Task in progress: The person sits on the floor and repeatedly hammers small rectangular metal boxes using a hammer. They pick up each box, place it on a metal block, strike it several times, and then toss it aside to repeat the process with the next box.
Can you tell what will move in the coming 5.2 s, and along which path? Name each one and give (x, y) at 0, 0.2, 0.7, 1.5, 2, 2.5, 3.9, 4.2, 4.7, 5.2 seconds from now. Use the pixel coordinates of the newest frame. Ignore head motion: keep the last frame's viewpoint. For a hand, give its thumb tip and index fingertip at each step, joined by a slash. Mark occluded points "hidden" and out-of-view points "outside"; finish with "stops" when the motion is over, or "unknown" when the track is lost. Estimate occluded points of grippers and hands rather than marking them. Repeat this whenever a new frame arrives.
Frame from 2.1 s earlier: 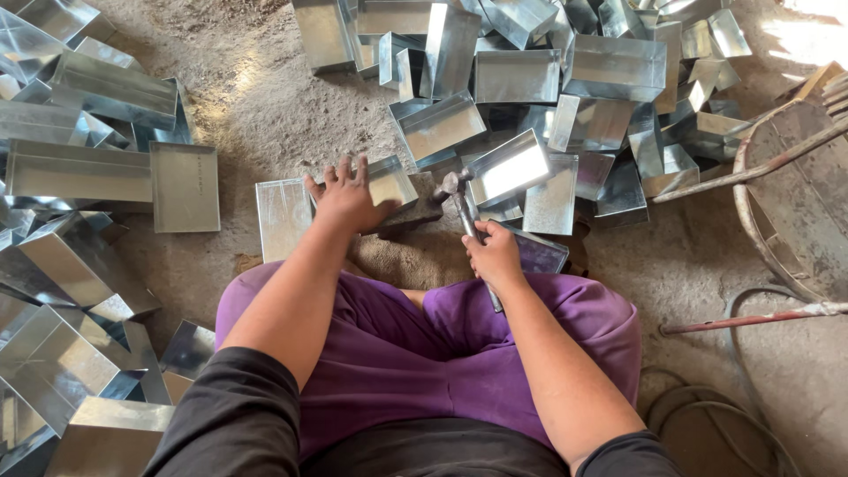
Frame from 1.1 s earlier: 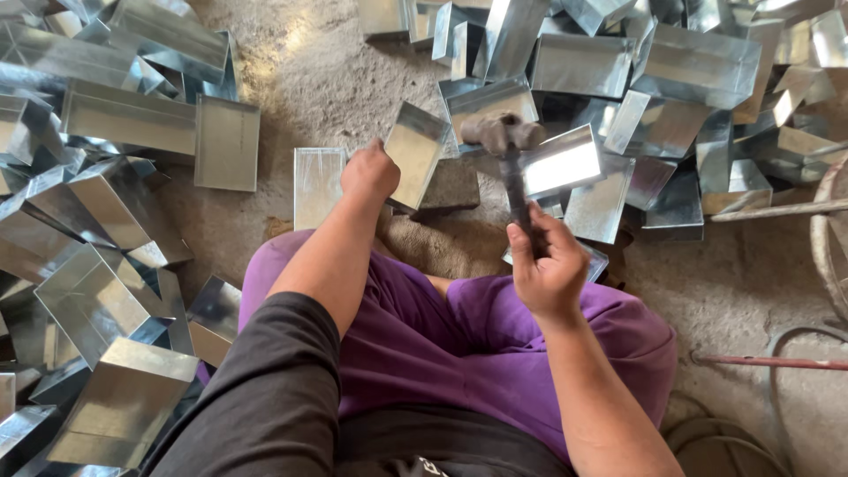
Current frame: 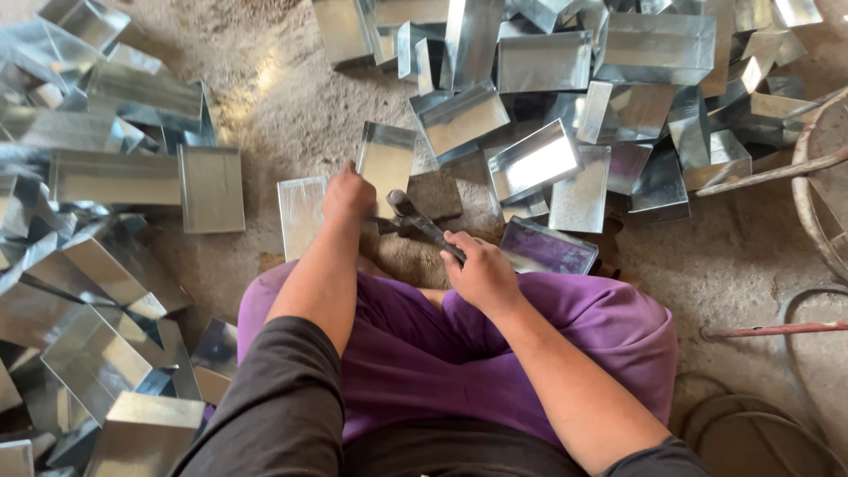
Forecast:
ball-peen hammer: (424, 225) (422, 228) (457, 221) (462, 228) (463, 227) (463, 225) (496, 137) (526, 131) (518, 143) (484, 169)
small sheet-metal box: (384, 168) (381, 168) (384, 187) (384, 175) (364, 160) (375, 192) (409, 190) (420, 182) (421, 175) (376, 189)
left hand: (358, 182)/(352, 165) (351, 179)/(346, 164) (360, 182)/(352, 176) (355, 160)/(354, 164) (349, 150)/(355, 164) (351, 197)/(339, 170) (396, 168)/(400, 149) (394, 160)/(402, 136) (390, 165)/(388, 137) (391, 179)/(402, 175)
right hand: (442, 252)/(448, 233) (445, 258)/(449, 239) (464, 247)/(475, 233) (459, 256)/(462, 248) (460, 254)/(459, 246) (462, 250)/(459, 240) (499, 200)/(514, 166) (521, 205)/(539, 173) (517, 222)/(537, 187) (494, 228)/(501, 204)

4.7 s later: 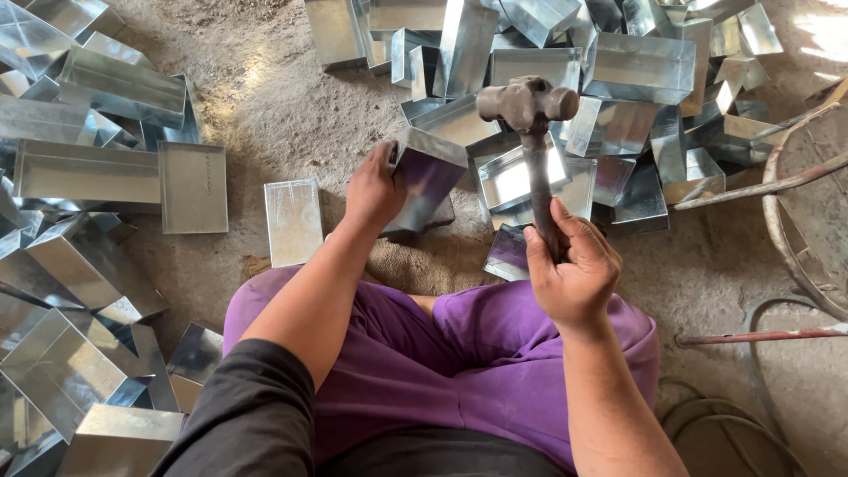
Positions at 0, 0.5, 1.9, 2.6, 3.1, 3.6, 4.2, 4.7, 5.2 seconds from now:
ball-peen hammer: (535, 152) (493, 177) (481, 219) (473, 192) (468, 218) (462, 230) (455, 243) (439, 250) (439, 250)
small sheet-metal box: (424, 179) (377, 191) (388, 186) (386, 191) (380, 188) (494, 230) hidden hidden hidden
small sheet-metal box: (509, 254) (509, 254) (509, 254) (509, 254) (509, 254) (509, 254) (509, 254) (528, 263) (498, 257)
left hand: (394, 168)/(393, 140) (393, 182)/(403, 179) (407, 214)/(363, 149) (385, 228)/(383, 153) (382, 229)/(363, 156) (471, 263)/(488, 195) (485, 178)/(478, 131) (349, 176)/(340, 168) (363, 183)/(356, 175)
right hand: (529, 228)/(552, 196) (499, 233)/(508, 211) (477, 242)/(485, 219) (479, 245)/(487, 218) (474, 251)/(478, 226) (462, 268)/(465, 240) (457, 279)/(464, 243) (510, 239)/(515, 220) (538, 238)/(534, 230)

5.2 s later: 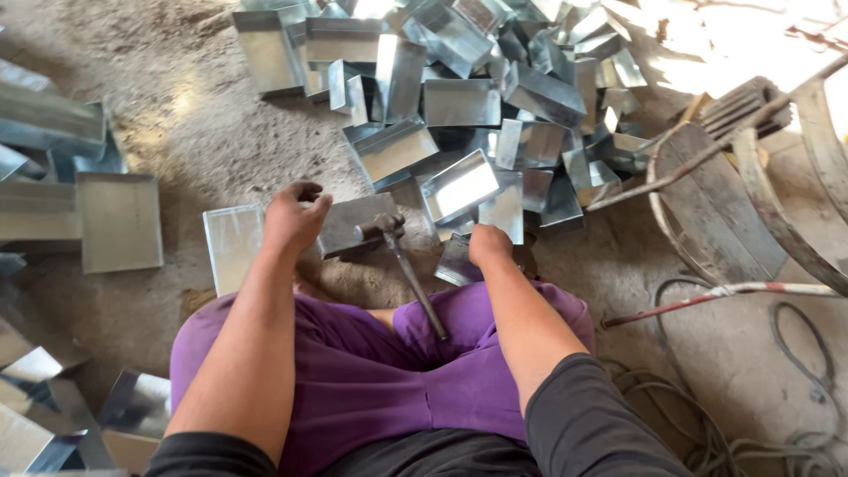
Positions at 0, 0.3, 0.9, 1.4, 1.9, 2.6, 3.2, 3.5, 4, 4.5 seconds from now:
small scratched sheet-metal box: (235, 246) (235, 246) (235, 246) (235, 246) (235, 246) (235, 246) (235, 246) (235, 246) (235, 246) (208, 229)
small sheet-metal box: (461, 260) (531, 173) hidden hidden hidden hidden hidden hidden hidden hidden
shiny sheet-metal box: (460, 186) (460, 186) (460, 186) (462, 190) (500, 185) (607, 118) stops
small sheet-metal box: hidden (453, 222) (453, 222) (453, 222) (453, 222) (437, 208) (459, 207) (596, 45) hidden hidden
left hand: (327, 196)/(317, 189) (334, 193)/(325, 185) (339, 203)/(327, 193) (347, 207)/(335, 195) (354, 204)/(343, 192) (355, 211)/(345, 197) (357, 210)/(346, 195) (355, 207)/(345, 192) (285, 179)/(264, 166) (255, 232)/(174, 198)
right hand: (482, 245)/(478, 238) (557, 170)/(546, 153) (460, 195)/(490, 204) (470, 200)/(481, 201) (537, 190)/(544, 175) (441, 210)/(447, 200) (475, 208)/(468, 201) (670, 15)/outside (418, 251)/(416, 239) (400, 260)/(398, 240)

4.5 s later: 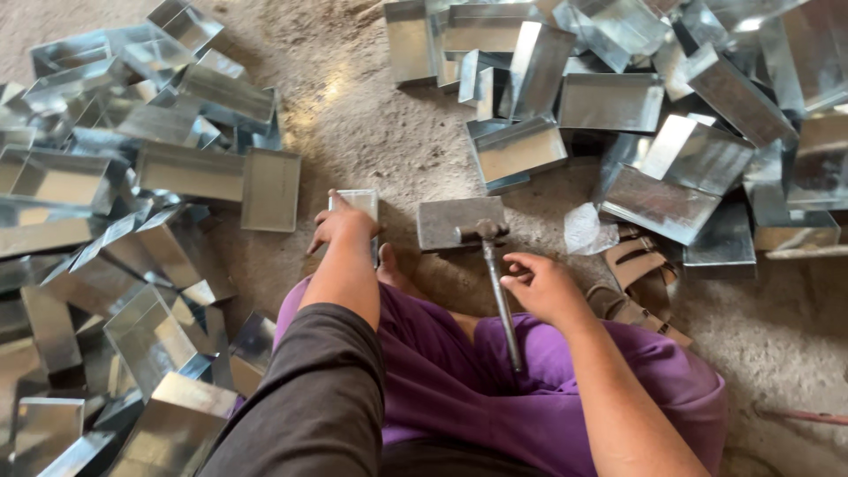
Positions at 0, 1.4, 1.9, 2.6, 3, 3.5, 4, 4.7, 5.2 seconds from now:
ball-peen hammer: (496, 278) (554, 222) (518, 219) (748, 178) (535, 163) (524, 218) (526, 214) (511, 232) (705, 213)
small scratched sheet-metal box: (354, 219) (423, 201) (427, 207) (481, 205) (479, 212) (438, 202) (439, 202) (438, 207) (410, 229)
left hand: (382, 229)/(328, 193) (440, 193)/(446, 188) (443, 203)/(451, 196) (459, 195)/(457, 178) (452, 202)/(458, 176) (452, 197)/(463, 187) (449, 200)/(461, 189) (440, 250)/(444, 169) (422, 214)/(391, 180)
right hand: (505, 281)/(508, 259) (552, 254)/(565, 232) (536, 249)/(547, 215) (655, 231)/(675, 223) (544, 215)/(565, 176) (525, 246)/(532, 223) (531, 249)/(540, 230) (529, 259)/(532, 241) (644, 269)/(675, 261)

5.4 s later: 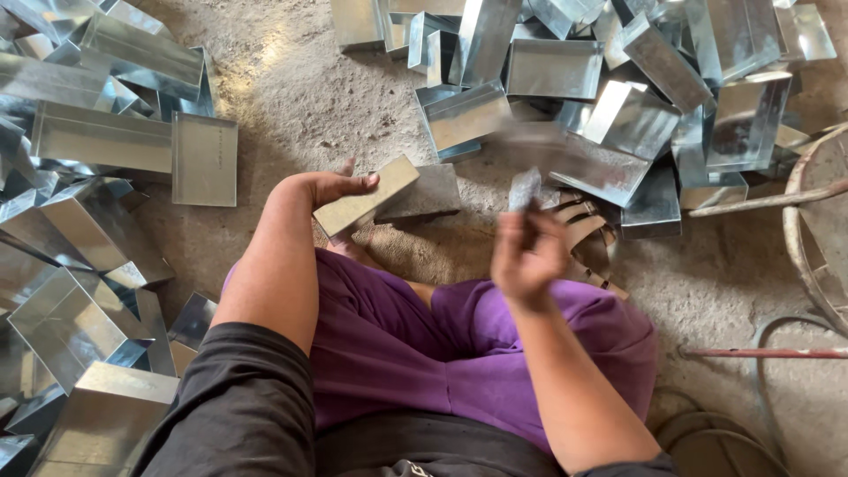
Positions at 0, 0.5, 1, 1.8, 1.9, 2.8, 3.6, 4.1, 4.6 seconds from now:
ball-peen hammer: (533, 172) (454, 199) (488, 172) (517, 166) (516, 167) (763, 241) (763, 248) (489, 99) (531, 154)
small scratched sheet-metal box: (367, 197) (370, 202) (389, 174) (373, 177) (376, 181) (392, 172) (441, 168) (439, 167) (391, 172)
left hand: (376, 182)/(343, 156) (383, 188)/(354, 161) (393, 218)/(387, 134) (347, 182)/(336, 124) (352, 163)/(357, 136) (397, 160)/(407, 149) (412, 159)/(411, 144) (405, 164)/(409, 141) (396, 163)/(407, 157)
right hand: (510, 217)/(525, 204) (465, 228)/(472, 206) (495, 206)/(502, 191) (508, 202)/(519, 181) (507, 203)/(517, 182) (706, 239)/(746, 233) outside/(832, 252) (497, 163)/(511, 128) (519, 197)/(534, 186)

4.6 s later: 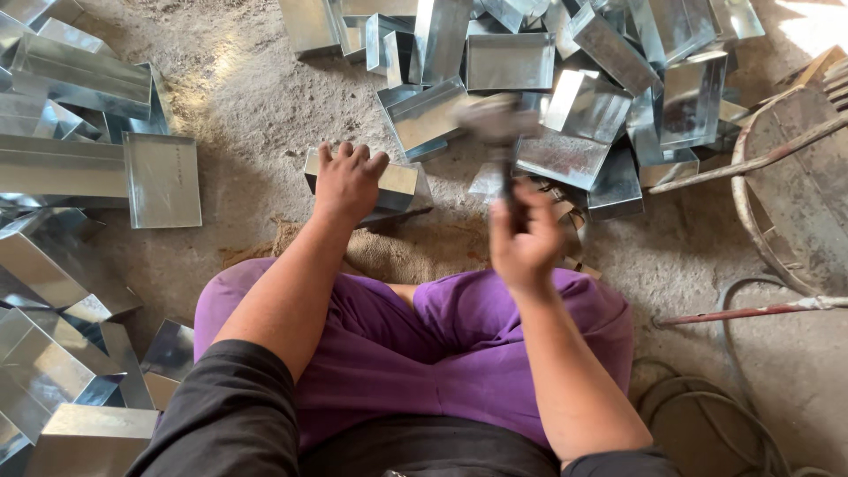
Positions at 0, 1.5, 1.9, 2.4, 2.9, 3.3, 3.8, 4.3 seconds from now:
ball-peen hammer: (504, 156) (493, 147) (441, 193) (648, 145) (467, 177) (754, 194) (524, 162) (543, 155)
small scratched sheet-metal box: (364, 179) (381, 181) (373, 173) (359, 203) (369, 195) (398, 154) (403, 155) (359, 198)
left hand: (368, 170)/(380, 163) (383, 219)/(362, 145) (371, 217)/(353, 143) (368, 200)/(340, 182) (374, 212)/(336, 137) (403, 202)/(366, 125) (405, 204)/(364, 126) (363, 189)/(341, 166)
right hand: (494, 199)/(509, 188) (493, 198)/(507, 177) (454, 220)/(461, 201) (584, 212)/(600, 200) (481, 218)/(495, 186) (663, 239)/(702, 224) (515, 223)/(527, 213) (537, 211)/(547, 196)

